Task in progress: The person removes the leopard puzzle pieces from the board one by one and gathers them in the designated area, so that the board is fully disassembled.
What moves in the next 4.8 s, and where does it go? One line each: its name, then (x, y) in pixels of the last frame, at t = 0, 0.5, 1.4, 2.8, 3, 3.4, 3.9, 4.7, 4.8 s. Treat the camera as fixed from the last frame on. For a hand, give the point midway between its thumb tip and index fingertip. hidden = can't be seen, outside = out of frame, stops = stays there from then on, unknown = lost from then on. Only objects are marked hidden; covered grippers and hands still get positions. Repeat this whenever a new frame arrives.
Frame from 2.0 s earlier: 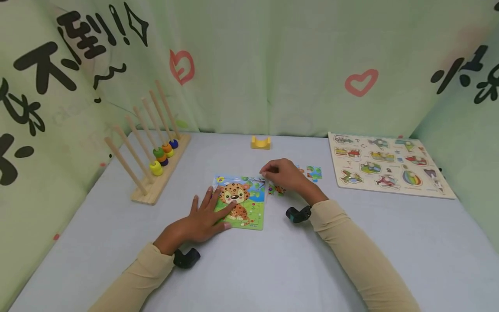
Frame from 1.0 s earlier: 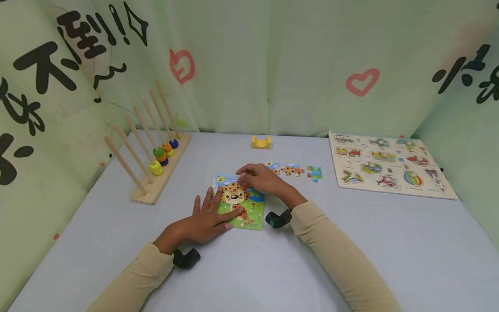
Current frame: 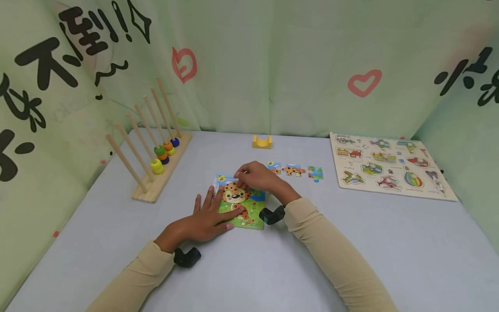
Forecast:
leopard face puzzle piece: (237, 196) (237, 195) (239, 194) (260, 183) (267, 185) (278, 187) (294, 190) stops
right hand: (243, 176) (242, 176) (242, 183) (264, 171) (268, 175) (280, 176) (296, 180) stops

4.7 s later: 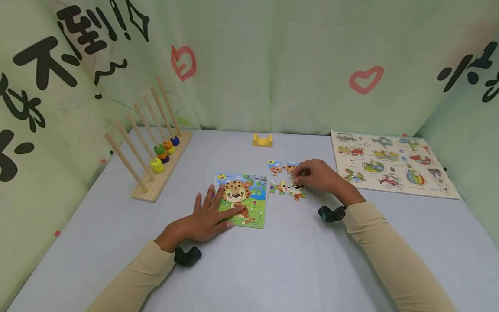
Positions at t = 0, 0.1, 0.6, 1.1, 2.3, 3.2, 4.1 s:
right hand: (299, 178) (298, 175) (279, 175) (262, 179) (251, 190) (250, 193) (262, 186)

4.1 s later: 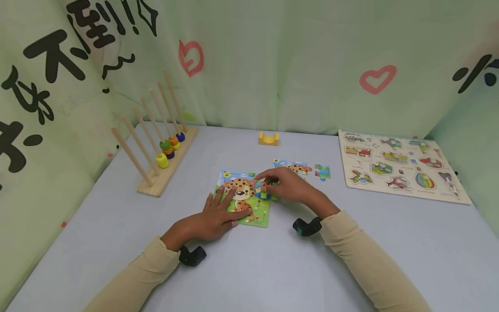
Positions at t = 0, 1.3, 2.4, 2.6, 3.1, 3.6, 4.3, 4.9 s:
blue and green edge puzzle piece: (265, 192) (320, 190) (324, 191) stops
right hand: (266, 185) (319, 180) (324, 178) (316, 174) (271, 176) (247, 184) (235, 188) (232, 191)

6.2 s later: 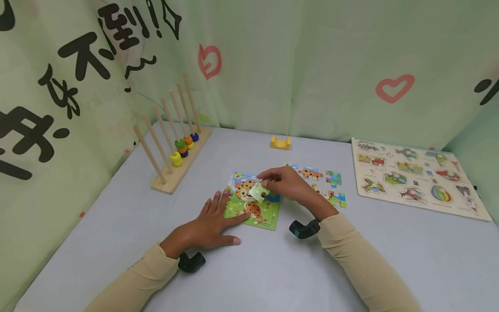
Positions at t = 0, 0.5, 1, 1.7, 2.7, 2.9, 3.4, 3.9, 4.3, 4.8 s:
green grass corner puzzle piece: (258, 192) (283, 205) (291, 212) stops
leopard paws edge puzzle piece: (253, 211) (253, 211) (253, 211) (253, 211) (252, 211) (253, 210) (253, 210) (259, 206) (289, 207) (315, 216)
left hand: (251, 225) (251, 225) (252, 226) (247, 219) (245, 205) (244, 205) unknown
right hand: (266, 181) (287, 191) (295, 200) (294, 199) (257, 199) (255, 200) (255, 199) (263, 196) (290, 198) (314, 207)

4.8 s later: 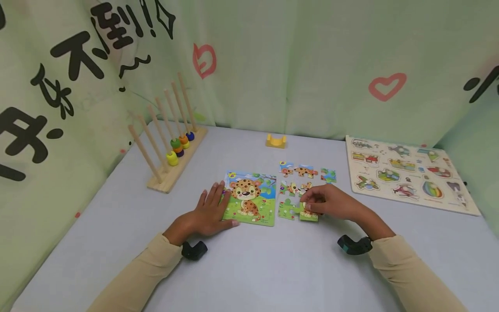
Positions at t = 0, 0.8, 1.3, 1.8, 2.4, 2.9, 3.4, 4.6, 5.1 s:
leopard tail corner puzzle piece: (264, 212) (264, 212) (264, 212) (264, 212) (264, 213) (263, 213) (264, 213) (262, 211) (289, 212)
right hand: (309, 204) (310, 208) (301, 201) (274, 199) (263, 199) (264, 198) (265, 197) (267, 199) (294, 200)

